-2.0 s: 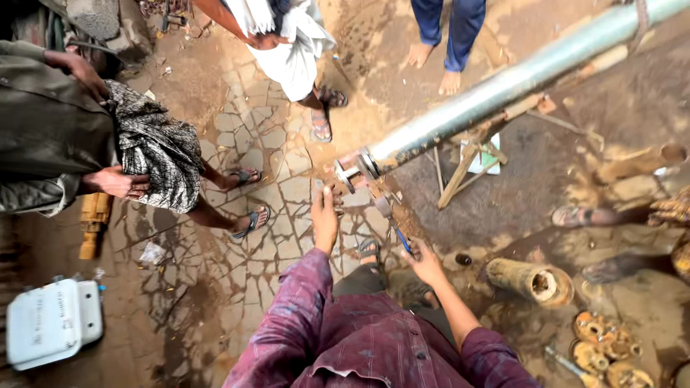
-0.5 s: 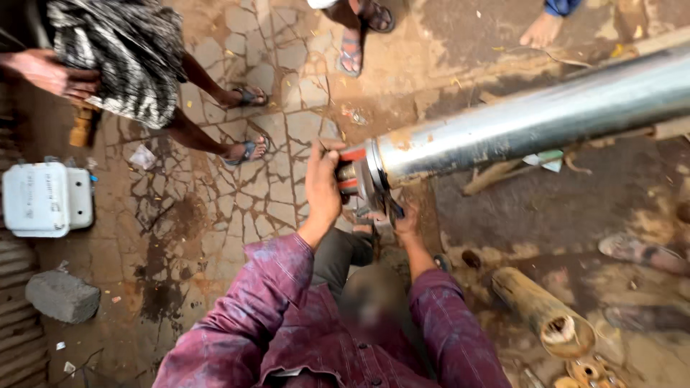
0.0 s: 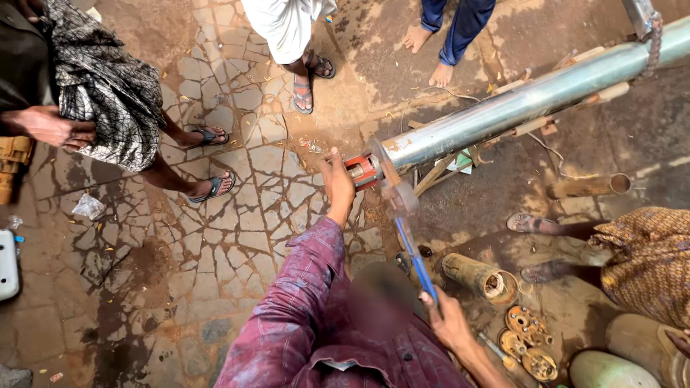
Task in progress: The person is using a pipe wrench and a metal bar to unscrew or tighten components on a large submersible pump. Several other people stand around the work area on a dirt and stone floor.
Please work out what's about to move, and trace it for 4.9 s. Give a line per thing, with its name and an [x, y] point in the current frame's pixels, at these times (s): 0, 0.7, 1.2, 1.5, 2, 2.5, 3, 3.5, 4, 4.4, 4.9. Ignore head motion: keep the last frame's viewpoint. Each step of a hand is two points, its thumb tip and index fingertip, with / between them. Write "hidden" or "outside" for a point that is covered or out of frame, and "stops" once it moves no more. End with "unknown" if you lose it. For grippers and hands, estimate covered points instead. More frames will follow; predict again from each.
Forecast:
blue-handled pipe wrench: [403, 226] [465, 238] [453, 256] [438, 256] [436, 256] [424, 262] [389, 255] [374, 235] [405, 242] [457, 244] [430, 267]
red pump end fitting: [363, 170] [408, 179] [402, 183] [388, 186] [384, 194] [374, 198] [363, 189] [365, 186] [374, 173] [395, 182] [377, 189]
left hand: [335, 151]/[333, 155] [387, 157]/[386, 164] [381, 160]/[381, 164] [369, 165]/[372, 169] [371, 166]/[391, 185] [364, 172]/[379, 182] [348, 167]/[364, 176] [354, 170]/[362, 168] [362, 157]/[355, 155] [389, 183]/[360, 166] [411, 247]/[423, 191]
right hand: [425, 298]/[425, 289] [523, 320]/[537, 320] [481, 326]/[504, 356] [458, 319]/[481, 353] [451, 322]/[485, 356] [441, 317]/[470, 351] [399, 303]/[410, 311] [393, 252]/[398, 252] [413, 285]/[416, 285] [488, 331]/[489, 338] [468, 355]/[463, 366]

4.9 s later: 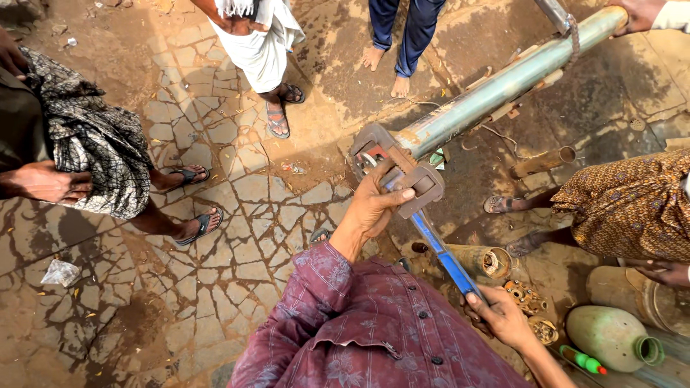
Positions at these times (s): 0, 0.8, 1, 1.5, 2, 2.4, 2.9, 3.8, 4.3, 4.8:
blue-handled pipe wrench: [425, 224] [450, 188] [457, 173] [475, 204] [504, 288] [460, 304] [371, 241] [424, 241] [406, 273] [338, 240]
red pump end fitting: [373, 160] [383, 166] [392, 169] [397, 181] [400, 206] [383, 212] [349, 175] [356, 190] [351, 206] [317, 173]
left hand: [410, 197]/[408, 157] [361, 155]/[360, 164] [369, 160]/[364, 164] [379, 171]/[384, 176] [370, 195]/[398, 203] [359, 197]/[371, 204] [341, 181]/[331, 174] [356, 188]/[337, 180] [320, 184]/[337, 191] [305, 159]/[309, 165]
right hand: [471, 299]/[469, 312] [512, 233]/[526, 238] [524, 210]/[546, 217] [552, 247]/[600, 271] [605, 366]/[628, 385] [540, 382]/[546, 381] [361, 251]/[363, 249] [480, 302]/[504, 319] [450, 331]/[464, 338] [340, 235]/[343, 231]

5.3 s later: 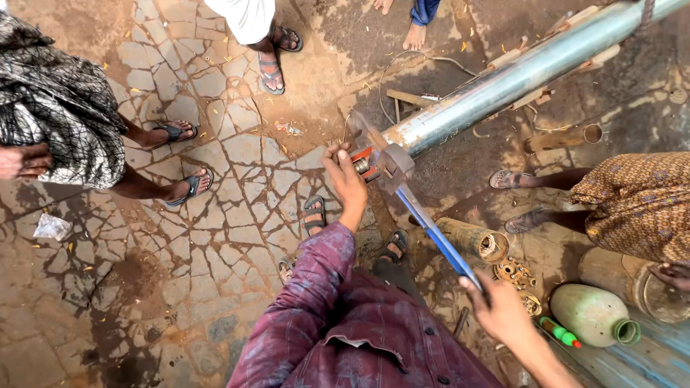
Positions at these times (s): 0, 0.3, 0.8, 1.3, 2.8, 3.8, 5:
blue-handled pipe wrench: [418, 210] [435, 221] [419, 252] [369, 232] [418, 280] [436, 221] [391, 272]
red pump end fitting: [363, 165] [368, 167] [365, 185] [356, 162] [362, 192] [370, 175] [354, 185]
left hand: [341, 157]/[337, 150] [350, 158]/[346, 153] [330, 156]/[346, 156] [336, 151]/[342, 147] [327, 164]/[349, 171] [352, 160]/[352, 163] [333, 158]/[360, 165]
right hand: [462, 284]/[466, 281] [496, 302]/[504, 295] [453, 322]/[461, 325] [368, 218]/[372, 214] [435, 321]/[445, 318] [495, 292]/[509, 293] [416, 309]/[426, 306]

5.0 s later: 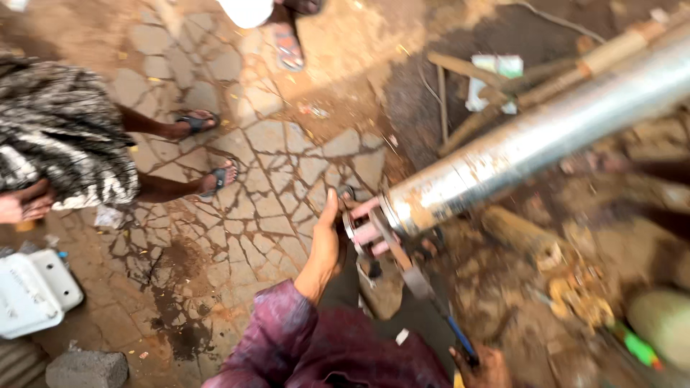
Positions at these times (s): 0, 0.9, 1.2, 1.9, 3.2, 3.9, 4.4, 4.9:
blue-handled pipe wrench: [426, 294] [436, 268] [444, 284] [425, 283] [390, 242] [448, 295] [456, 272] [429, 283]
red pump end fitting: [368, 226] [351, 219] [358, 225] [365, 208] [339, 205] [365, 215] [367, 212] [365, 207]
left hand: [338, 189]/[376, 195] [318, 208]/[319, 192] [329, 211]/[329, 193] [347, 167]/[361, 190] [313, 193]/[306, 170] [340, 206]/[328, 186] [345, 205]/[332, 185] [335, 174]/[355, 186]
right hand: [453, 346]/[467, 342] [470, 365]/[480, 358] outside [451, 369]/outside [406, 296]/[408, 295] outside [501, 384]/outside [456, 379]/outside

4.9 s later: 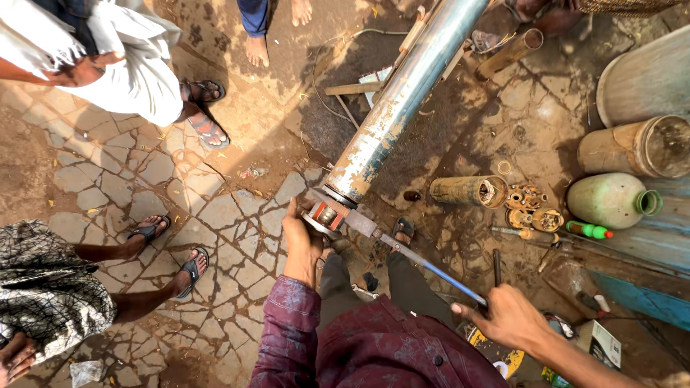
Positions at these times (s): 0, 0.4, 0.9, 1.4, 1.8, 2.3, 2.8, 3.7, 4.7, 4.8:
blue-handled pipe wrench: [401, 249] [385, 266] [304, 217] [394, 237] [414, 236] [400, 238] [376, 265] [337, 232] [401, 234] [408, 233]
red pump end fitting: [327, 214] [317, 226] [268, 201] [307, 199] [319, 208] [314, 209] [314, 235] [280, 196] [319, 196] [325, 200]
left hand: [292, 199]/[312, 201] [284, 205]/[299, 203] [266, 215]/[259, 203] [297, 207]/[277, 192] [311, 216]/[292, 197] [281, 204]/[293, 193] [289, 203]/[298, 218] [250, 190]/[257, 179] [296, 197]/[299, 194] [297, 197]/[307, 191]
right hand: [455, 312]/[507, 323] [439, 326]/[454, 309] [305, 213]/[308, 205] [443, 300]/[445, 295] [497, 301]/[512, 288] [453, 294]/[490, 315] [430, 318]/[444, 313] [356, 252]/[359, 244] [479, 296]/[506, 303] [479, 295]/[530, 322]

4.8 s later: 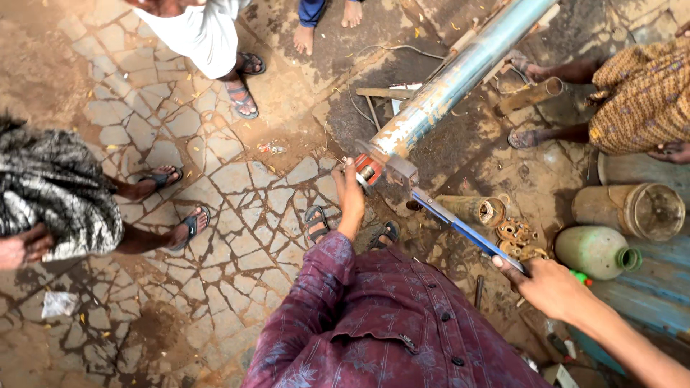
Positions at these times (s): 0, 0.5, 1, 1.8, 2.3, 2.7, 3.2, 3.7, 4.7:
blue-handled pipe wrench: [437, 208] [429, 223] [409, 237] [311, 202] [411, 209] [440, 204] [430, 211] [424, 215] [402, 205]
red pump end fitting: [367, 169] [359, 193] [352, 203] [319, 161] [361, 165] [369, 167] [365, 169] [359, 178] [332, 170]
left hand: [346, 159]/[349, 162] [342, 162]/[355, 183] [338, 180]/[348, 185] [306, 145]/[306, 144] [344, 156]/[333, 156] [351, 159]/[344, 160] [348, 162]/[339, 162] [348, 162]/[359, 169] [318, 149]/[326, 151]
right hand: [497, 263]/[538, 293] [481, 278]/[518, 293] [462, 289]/[487, 297] [336, 200]/[337, 196] [452, 266]/[453, 265] [497, 262]/[508, 266] [482, 262]/[504, 279] [470, 262]/[498, 279] [439, 246]/[463, 263]

